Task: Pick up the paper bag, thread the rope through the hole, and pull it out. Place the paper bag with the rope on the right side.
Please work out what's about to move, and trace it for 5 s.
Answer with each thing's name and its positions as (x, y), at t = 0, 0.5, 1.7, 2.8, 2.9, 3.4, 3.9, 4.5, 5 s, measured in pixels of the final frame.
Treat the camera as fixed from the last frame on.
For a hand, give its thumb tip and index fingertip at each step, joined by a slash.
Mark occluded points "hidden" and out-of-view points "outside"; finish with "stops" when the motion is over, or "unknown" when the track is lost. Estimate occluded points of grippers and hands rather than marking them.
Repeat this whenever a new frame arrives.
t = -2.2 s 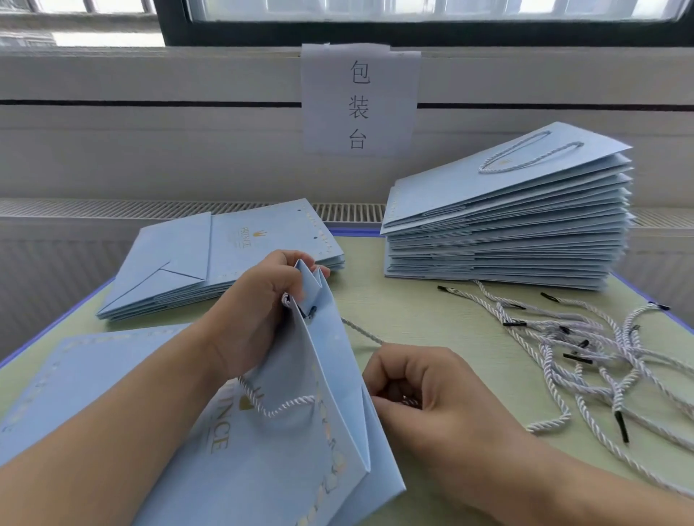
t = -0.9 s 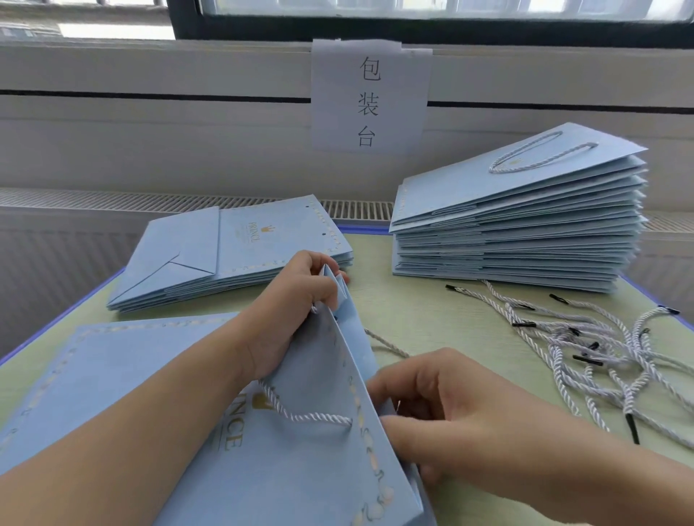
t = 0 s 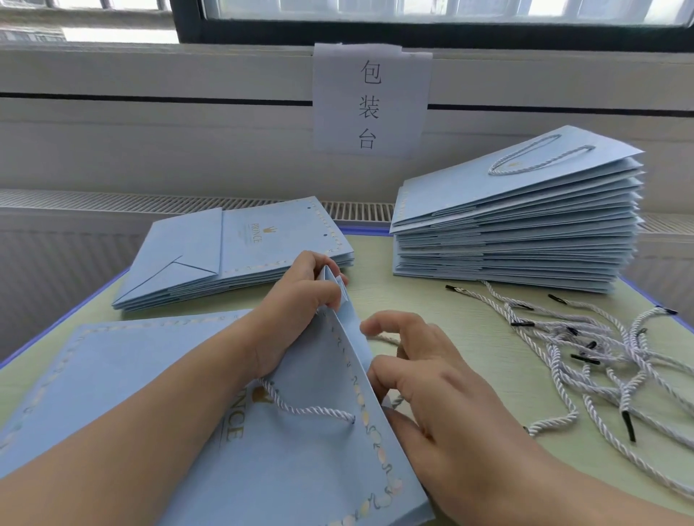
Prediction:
light blue paper bag: (222, 434) (219, 432) (338, 420) (346, 462) (357, 462) (400, 474) (412, 487) outside (528, 36)
white twisted rope with black tips: (390, 343) (402, 388) hidden hidden hidden hidden hidden hidden hidden
left hand: (335, 307)/(349, 276) (333, 304)/(347, 274) (314, 206)/(278, 189) (365, 359)/(349, 306) (353, 361)/(338, 330) (360, 334)/(356, 288) (380, 363)/(363, 305) (434, 365)/(391, 280) (404, 158)/(335, 120)
right hand: (350, 401)/(353, 415) (368, 357)/(368, 365) (458, 266)/(392, 277) (399, 329)/(401, 292) (401, 329)/(392, 286) (372, 316)/(383, 280) (395, 331)/(420, 290) (443, 312)/(479, 316) (631, 51)/(613, 59)

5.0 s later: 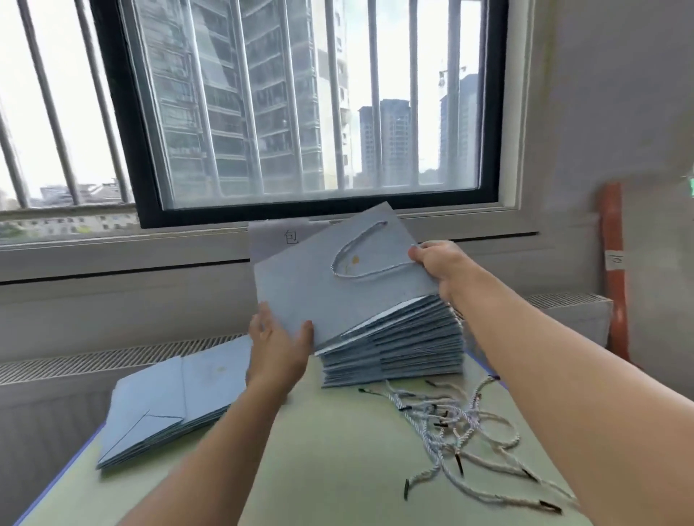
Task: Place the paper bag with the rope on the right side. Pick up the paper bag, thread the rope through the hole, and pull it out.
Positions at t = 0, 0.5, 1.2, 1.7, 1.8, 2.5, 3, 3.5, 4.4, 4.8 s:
light blue paper bag: (342, 277) (374, 280) (379, 295) (355, 302) (345, 311) (345, 311) (326, 327) (352, 298) (388, 309) (385, 302)
light blue paper bag: (190, 390) (190, 390) (190, 390) (190, 390) (195, 385) (232, 491) outside (290, 460) stops
left hand: (307, 318)/(265, 298) (336, 308)/(320, 306) (347, 317)/(343, 314) (310, 336)/(292, 318) (289, 370)/(257, 341) (317, 434)/(304, 406) (332, 422)/(310, 411) (334, 337)/(317, 314) (342, 343)/(327, 324) (344, 326)/(332, 317)
right hand: (406, 254)/(401, 256) (429, 261)/(429, 257) (408, 286)/(427, 282) (363, 291)/(377, 275) (340, 313)/(351, 302) (326, 436)/(313, 440) (335, 340)/(341, 314) (404, 284)/(384, 279) (437, 304)/(446, 308) (424, 279)/(433, 277)

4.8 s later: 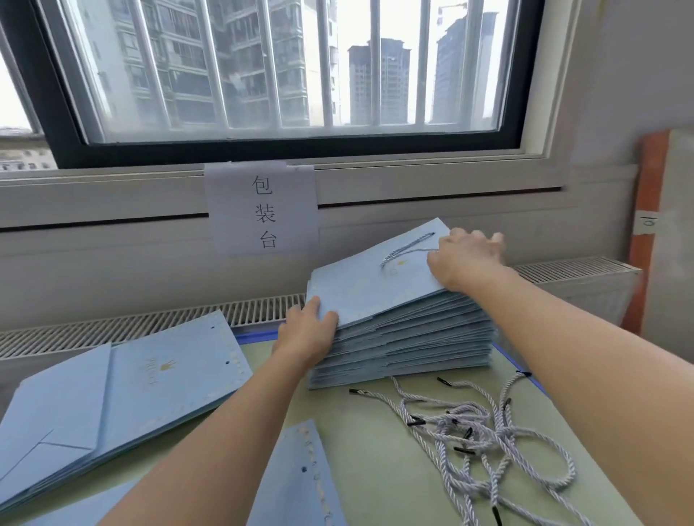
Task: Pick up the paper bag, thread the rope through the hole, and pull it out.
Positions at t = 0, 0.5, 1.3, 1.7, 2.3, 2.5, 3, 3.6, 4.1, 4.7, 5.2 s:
light blue paper bag: (266, 499) (266, 499) outside outside outside outside outside outside outside outside outside
white twisted rope with black tips: hidden hidden hidden (412, 408) (418, 456) (348, 485) (371, 521) (356, 491) (376, 406) (412, 371) (316, 455)
left hand: (330, 306)/(314, 293) (333, 306)/(318, 295) (352, 455)/(290, 428) (284, 474)/(296, 430) (282, 471)/(307, 435) (280, 465)/(302, 436) (271, 464)/(301, 420) (278, 454)/(290, 421) (253, 446)/(275, 413) (253, 449)/(276, 417) (228, 443)/(254, 401)
right hand: (439, 246)/(448, 243) (396, 255)/(421, 247) (340, 383)/(339, 386) (326, 432)/(324, 442) (309, 465)/(296, 487) (297, 468)/(292, 477) (291, 483)/(275, 471) (296, 414)/(286, 402) (369, 400)/(356, 408) (489, 286)/(481, 283) (334, 508)/(332, 516)

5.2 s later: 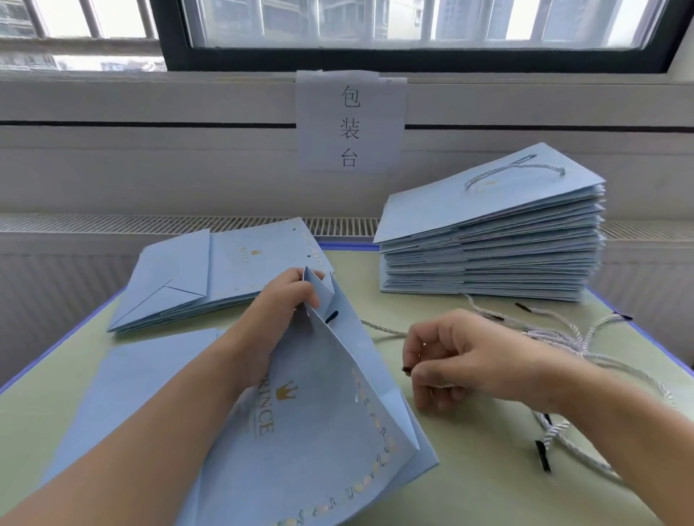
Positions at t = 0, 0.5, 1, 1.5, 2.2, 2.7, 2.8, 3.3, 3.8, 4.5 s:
light blue paper bag: (241, 418) (242, 413) (242, 412) (244, 415) (240, 415) (242, 416) (243, 418) (239, 407) (230, 288) (305, 447)
white twisted rope with black tips: (396, 333) (402, 335) (379, 331) (394, 341) (434, 382) (456, 316) (467, 326) (328, 434) stops
left hand: (319, 306)/(338, 285) (319, 307)/(338, 288) (320, 308)/(339, 288) (329, 311)/(344, 287) (320, 307)/(337, 286) (323, 308)/(340, 286) (330, 311)/(342, 287) (339, 278)/(344, 262) (304, 119)/(312, 82) outside
right hand: (409, 378)/(410, 379) (371, 404)/(365, 418) (368, 403)/(382, 383) (358, 409)/(352, 413) (401, 335)/(390, 305) (436, 301)/(434, 319) (441, 305)/(432, 326) (360, 305)/(372, 291) (406, 207)/(385, 177) (356, 362)/(293, 308)

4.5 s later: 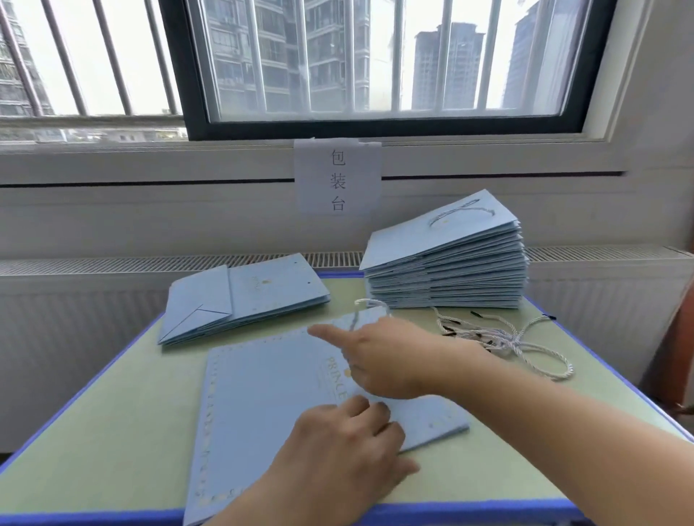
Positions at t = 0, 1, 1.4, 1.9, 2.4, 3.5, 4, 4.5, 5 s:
light blue paper bag: (314, 401) (313, 399) (301, 394) (294, 398) (292, 403) (291, 397) (280, 396) (265, 391) (261, 402)
white twisted rope with black tips: hidden (454, 334) (460, 354) (415, 352) (413, 357) (404, 341) (414, 307) (411, 296) (431, 279)
left hand: (411, 446)/(375, 454) (406, 327)/(378, 308) (386, 330)/(383, 312) (367, 325)/(376, 310) (365, 317)/(371, 315) (347, 308)/(354, 303) (344, 303)/(351, 301) (322, 292)/(329, 288) (327, 312)/(328, 312)
right hand: (346, 347)/(302, 313) (443, 306)/(441, 312) (400, 323)/(396, 327) (381, 340)/(376, 343) (381, 329)/(381, 325) (382, 323)/(368, 324) (410, 307)/(406, 301) (398, 302)/(394, 304) (428, 274)/(418, 273)

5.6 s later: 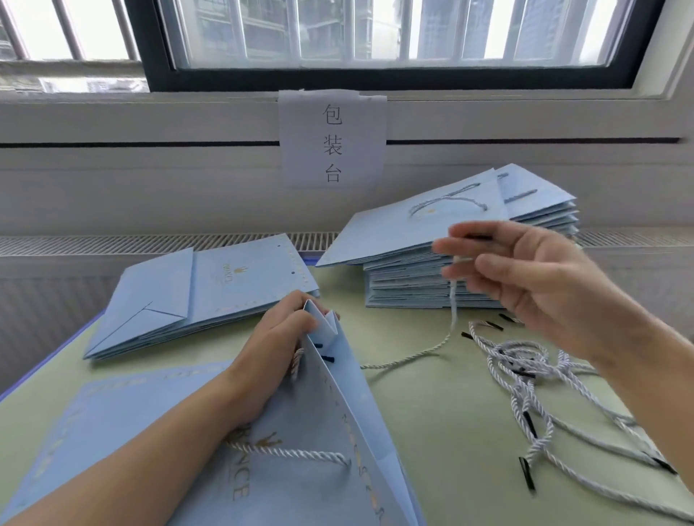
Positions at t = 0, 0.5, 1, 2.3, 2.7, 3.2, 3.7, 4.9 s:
light blue paper bag: (211, 456) (212, 460) (210, 459) (212, 447) (209, 447) (206, 449) (213, 457) (222, 444)
white twisted rope with black tips: (445, 338) (417, 399) (429, 395) (377, 363) (372, 362) (372, 371) (398, 420) (395, 355)
left hand: (319, 328)/(326, 324) (304, 321)/(315, 314) (302, 321)/(315, 310) (285, 313)/(295, 298) (283, 309)/(295, 293) (287, 312)/(299, 301) (296, 320)/(305, 312) (315, 281)/(319, 286)
right hand: (473, 269)/(444, 245) (379, 350)/(405, 394) (445, 280)/(405, 292) (336, 445)/(336, 449) (336, 446)/(362, 456) (375, 446)/(338, 375) (337, 437)/(333, 458) (429, 277)/(378, 344)

